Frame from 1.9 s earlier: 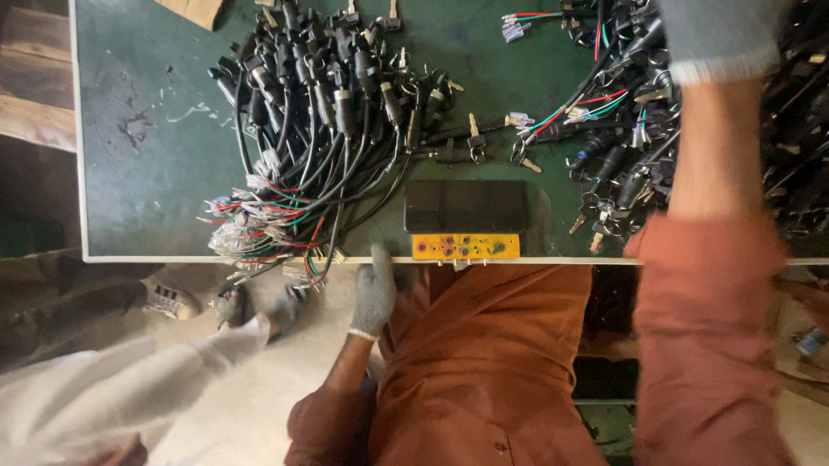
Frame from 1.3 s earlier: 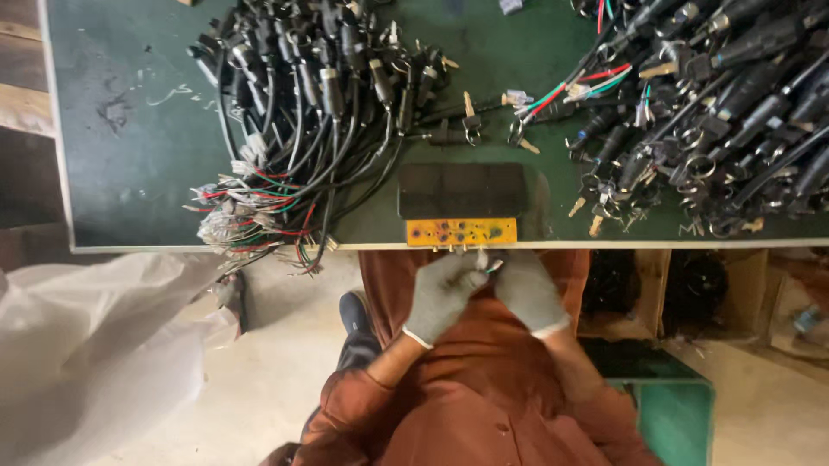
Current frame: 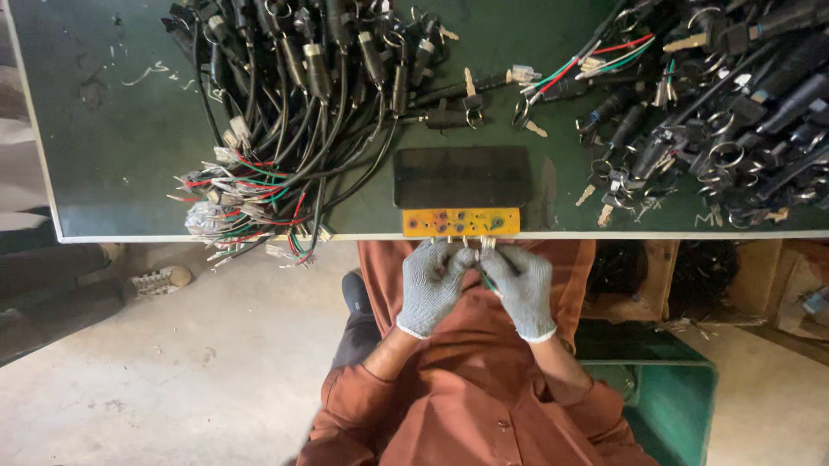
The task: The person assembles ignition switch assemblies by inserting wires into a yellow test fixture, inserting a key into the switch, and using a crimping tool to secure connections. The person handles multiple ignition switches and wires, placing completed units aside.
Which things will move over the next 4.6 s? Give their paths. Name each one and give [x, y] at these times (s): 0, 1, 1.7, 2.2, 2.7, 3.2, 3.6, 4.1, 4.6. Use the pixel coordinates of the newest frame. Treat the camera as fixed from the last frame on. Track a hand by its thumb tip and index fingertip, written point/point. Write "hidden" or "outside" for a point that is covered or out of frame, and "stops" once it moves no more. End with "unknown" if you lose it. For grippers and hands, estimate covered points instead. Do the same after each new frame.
black ignition switch with key and wired cable: [479, 269] [468, 260] [463, 262] [459, 258] [461, 263] [459, 262] [458, 258] [464, 256] [545, 261]
left hand: [470, 253]/[464, 254] [453, 257]/[450, 253] [453, 253]/[446, 261] [445, 255]/[434, 259] [446, 250]/[442, 253] [448, 252]/[443, 251] [448, 253]/[445, 254] [458, 249]/[450, 254] [462, 247]/[451, 251]
right hand: [486, 255]/[484, 263] [482, 255]/[475, 250] [466, 253]/[467, 249] [455, 262]/[455, 258] [468, 259]/[463, 260] [463, 258]/[461, 252] [465, 252]/[461, 247] [467, 263]/[467, 253] [570, 271]/[578, 254]

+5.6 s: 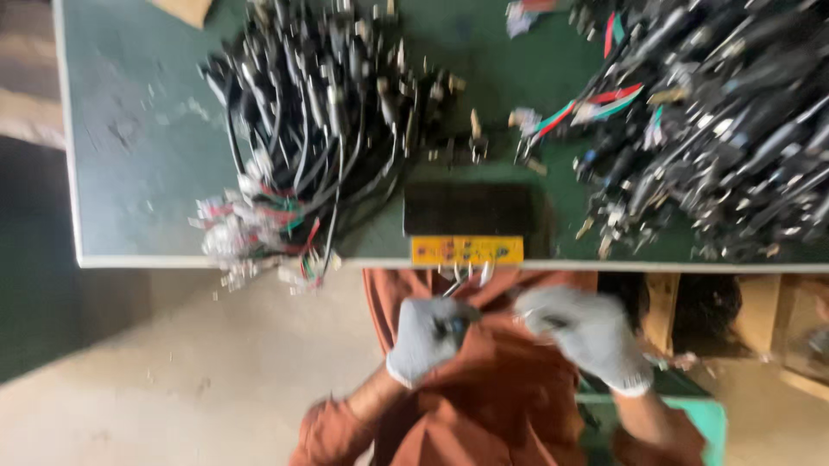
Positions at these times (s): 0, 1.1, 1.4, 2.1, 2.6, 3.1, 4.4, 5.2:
black ignition switch with key and wired cable: [456, 321] [480, 317] [494, 317] [509, 353] [495, 350] [488, 346] [487, 321] [503, 312]
left hand: [465, 319]/[475, 319] [476, 318]/[474, 314] [484, 325]/[483, 285] [453, 278]/[459, 280] [441, 285]/[440, 277] [440, 279]/[438, 275] [478, 331]/[472, 308] [474, 334]/[486, 295]
right hand: [522, 328]/[518, 321] [488, 328]/[494, 327] [506, 318]/[507, 333] [532, 349]/[525, 341] [521, 348]/[524, 342] [516, 346]/[518, 339] [490, 322]/[487, 317] [522, 312]/[513, 298]

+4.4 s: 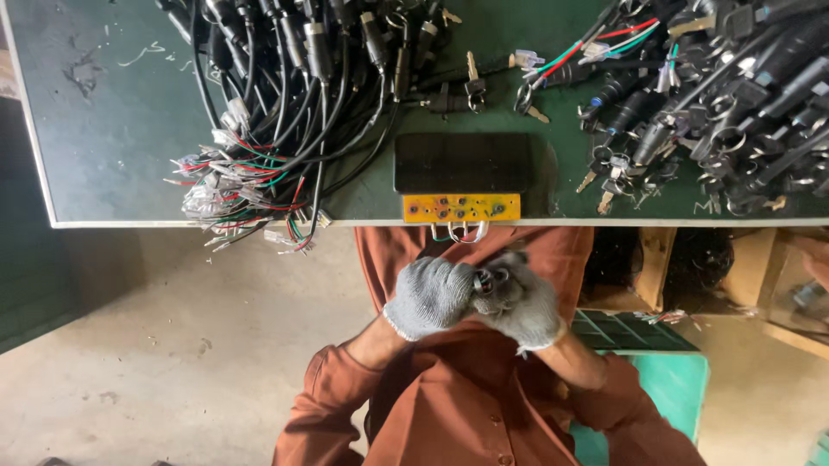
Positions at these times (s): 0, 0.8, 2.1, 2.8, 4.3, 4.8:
black ignition switch with key and wired cable: [482, 281] [498, 271] [483, 252] [485, 260] [492, 268] [490, 269]
left hand: [472, 290]/[467, 268] [469, 294]/[481, 254] [442, 258]/[441, 253] [469, 261]/[468, 245] [472, 271]/[469, 251] [461, 266]/[461, 247]
right hand: [485, 282]/[482, 277] [518, 271]/[508, 257] [469, 249]/[469, 242] [469, 263]/[472, 254] [479, 266]/[481, 248] [481, 269]/[481, 253]

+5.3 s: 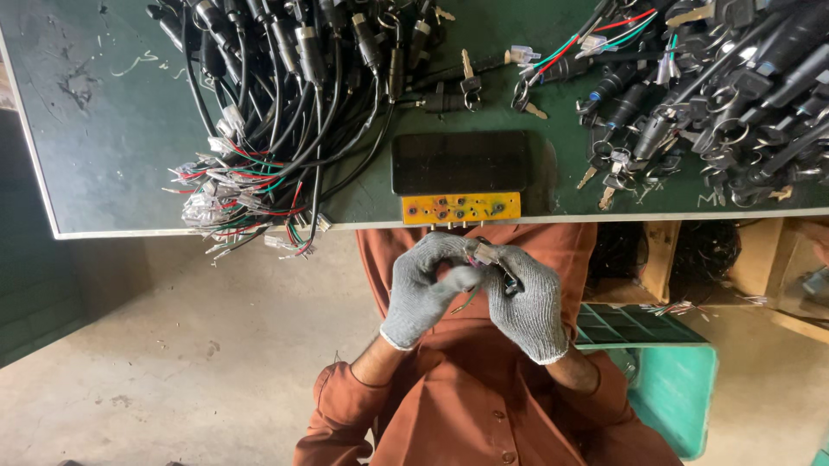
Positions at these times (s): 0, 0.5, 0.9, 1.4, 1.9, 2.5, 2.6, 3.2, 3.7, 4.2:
black ignition switch with key and wired cable: [492, 267] [493, 266] [491, 264] [468, 274] [471, 267] [466, 265] [467, 264] [467, 266] [461, 257] [459, 259]
left hand: [471, 266]/[473, 257] [458, 253]/[469, 251] [466, 256]/[471, 249] [463, 254]/[458, 250] [478, 267]/[476, 255] [467, 253]/[468, 247] [468, 255]/[467, 248] [470, 259]/[469, 250] [461, 239]/[460, 228] [462, 237]/[463, 229]
right hand: [482, 267]/[483, 251] [480, 265]/[481, 249] [482, 261]/[484, 248] [486, 286]/[493, 259] [481, 248]/[483, 242] [503, 225]/[496, 222] [488, 241]/[485, 224] [481, 247]/[483, 235] [533, 198]/[525, 107] outside

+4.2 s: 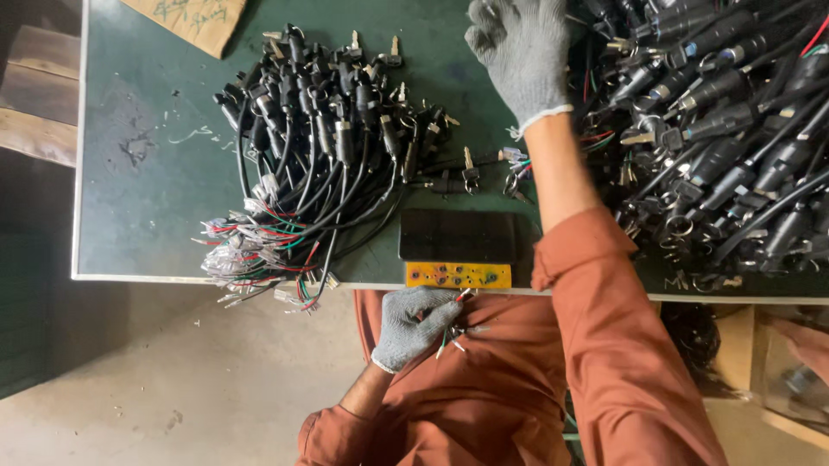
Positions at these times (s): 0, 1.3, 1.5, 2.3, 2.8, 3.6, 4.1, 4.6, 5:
right hand: outside outside outside outside/[473, 1] outside/[469, 3] outside/[468, 5] outside outside outside

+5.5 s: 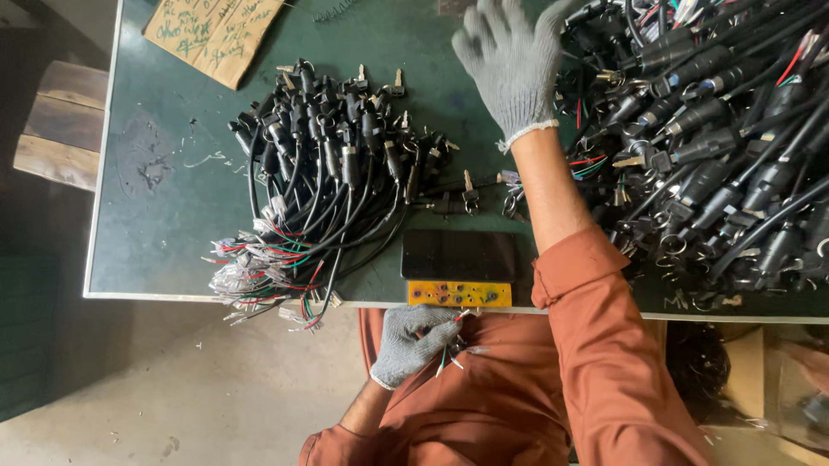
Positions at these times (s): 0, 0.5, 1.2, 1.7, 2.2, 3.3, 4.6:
red and blue crimping tool: hidden hidden [422, 72] [448, 90] [644, 134] [483, 345] [587, 250]
right hand: [563, 5]/outside [482, 44]/[471, 44] [444, 69]/[417, 41] [454, 67]/[440, 55] [663, 121]/[677, 76] [502, 386]/[473, 370] [590, 271]/[579, 260]

